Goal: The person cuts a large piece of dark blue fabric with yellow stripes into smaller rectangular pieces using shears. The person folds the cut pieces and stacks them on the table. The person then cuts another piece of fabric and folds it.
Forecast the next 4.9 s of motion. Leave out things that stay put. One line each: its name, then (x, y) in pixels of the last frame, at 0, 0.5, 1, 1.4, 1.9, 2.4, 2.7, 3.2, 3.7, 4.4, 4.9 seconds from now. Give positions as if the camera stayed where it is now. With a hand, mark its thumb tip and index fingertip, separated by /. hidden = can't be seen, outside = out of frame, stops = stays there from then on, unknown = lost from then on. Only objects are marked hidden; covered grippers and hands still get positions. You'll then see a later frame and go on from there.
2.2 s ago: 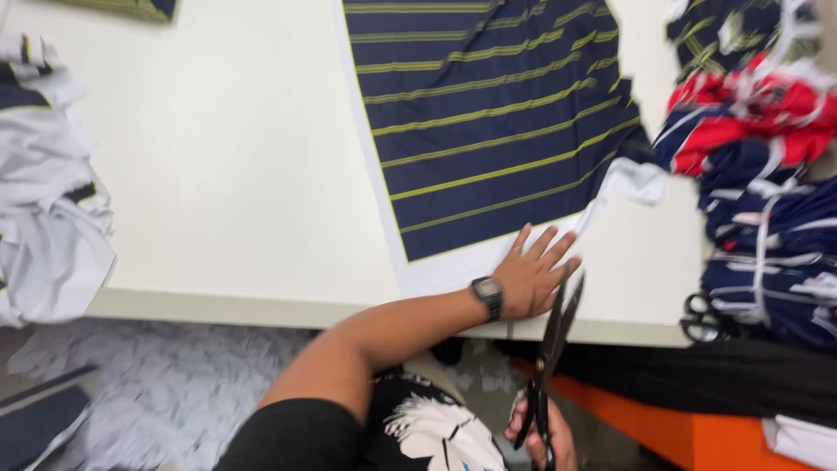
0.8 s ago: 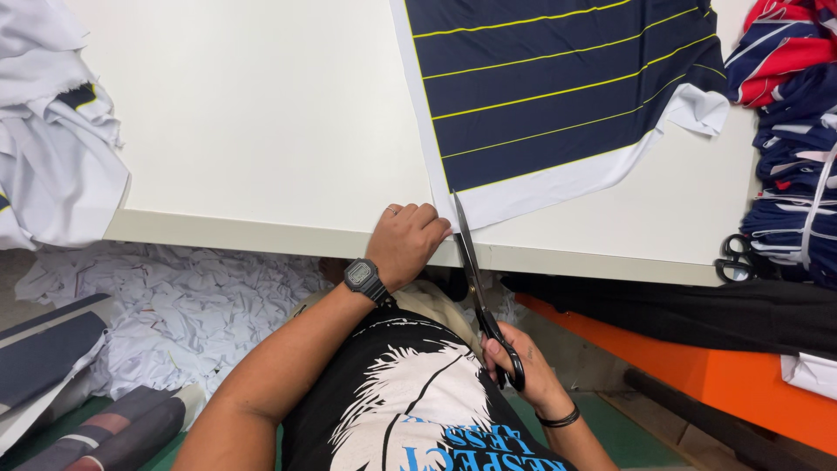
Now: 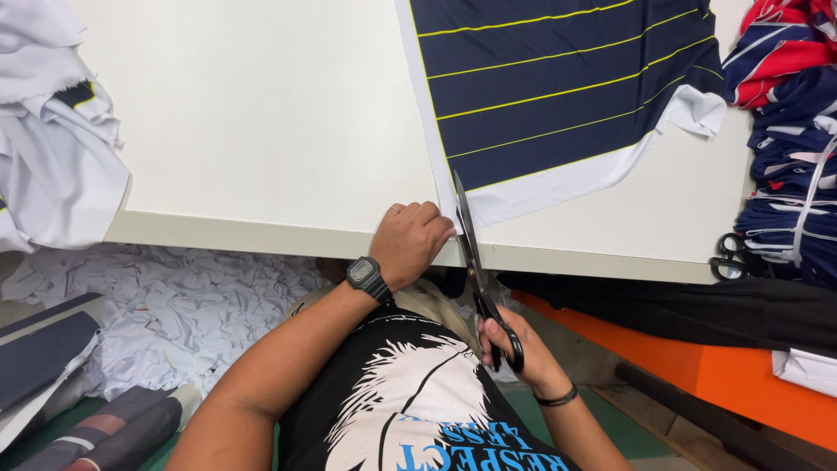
large black-handled shears: (477, 277) (477, 263) (476, 263) (476, 264) (475, 266) (482, 258) (476, 241) (476, 233) (474, 238) (469, 207) (463, 190)
navy yellow-striped fabric panel with white border: (560, 72) (562, 70) (564, 69) (562, 68) (554, 62) (558, 58) (563, 57) (560, 56) (557, 36) stops
left hand: (454, 232)/(445, 230) (455, 234)/(446, 231) (455, 235)/(445, 232) (454, 234)/(446, 232) (455, 236)/(444, 234) (450, 237)/(443, 234) (451, 238)/(442, 235) (449, 236)/(441, 236) (448, 211)/(441, 198) (436, 188)/(435, 159) (435, 182)/(432, 158)
right hand: (489, 322)/(481, 333) (488, 304)/(476, 315) (480, 304)/(480, 318) (480, 304)/(485, 321) (476, 307)/(484, 322) (495, 297)/(489, 313) (489, 279)/(483, 298) (492, 268)/(484, 289) (488, 269)/(486, 292) (476, 244)/(477, 269) (469, 226)/(473, 255)

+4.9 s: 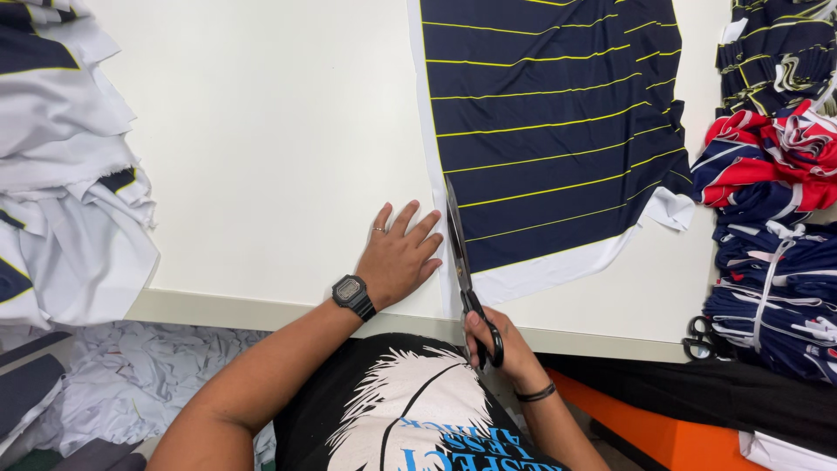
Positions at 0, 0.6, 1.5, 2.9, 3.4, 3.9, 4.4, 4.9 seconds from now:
large black-handled shears: (463, 272) (462, 256) (455, 233) (448, 195) (447, 191) (453, 193) (449, 177) (449, 156)
left hand: (438, 263)/(436, 240) (438, 259)/(437, 236) (433, 211)/(431, 183) (431, 213)/(425, 190) (430, 213)/(425, 187) (427, 153)/(429, 115) stops
right hand: (468, 310)/(469, 334) (462, 289)/(467, 312) (462, 266)/(459, 293) (456, 219)/(451, 249) (450, 217)/(451, 246) (459, 212)/(455, 244) (454, 195)/(450, 228) (454, 174)/(449, 209)

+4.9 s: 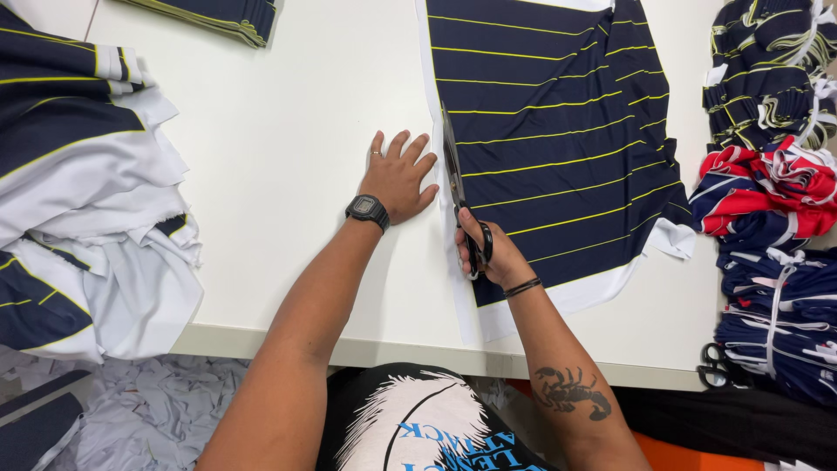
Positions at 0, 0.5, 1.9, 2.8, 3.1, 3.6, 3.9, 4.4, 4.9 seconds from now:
large black-handled shears: (458, 192) (455, 186) (450, 149) (452, 145) (458, 161) (443, 170) (444, 153) (443, 149) (441, 128)
left hand: (434, 189)/(432, 157) (433, 187)/(430, 155) (433, 147)/(427, 122) (425, 118)/(420, 91) (437, 128)/(433, 99) (425, 140)/(418, 111) stops
right hand: (463, 209)/(460, 242) (450, 204)/(457, 233) (455, 160)/(451, 199) (458, 158)/(456, 192) (468, 172)/(456, 204) (449, 188)/(443, 223) (446, 167)/(442, 204) (437, 163)/(442, 197) (442, 136)/(440, 177)

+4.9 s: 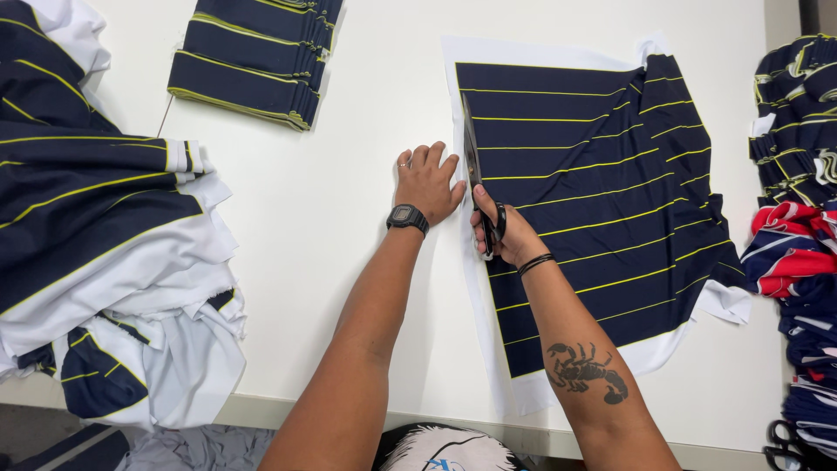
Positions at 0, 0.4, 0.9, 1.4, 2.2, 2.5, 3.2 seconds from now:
large black-handled shears: (476, 177) (475, 174) (473, 157) (472, 141) (473, 121) (472, 116) (470, 99)
left hand: (460, 185)/(452, 159) (461, 184)/(452, 159) (461, 183)/(453, 157) (461, 179)/(454, 153) (456, 125)/(451, 100) (456, 123)/(451, 99) (457, 117)/(450, 92)
right hand: (477, 185)/(474, 223) (476, 184)/(476, 220) (476, 162)/(475, 201) (475, 148)/(474, 188) (479, 127)/(476, 167) (477, 123)/(475, 162) (469, 107)/(473, 142)

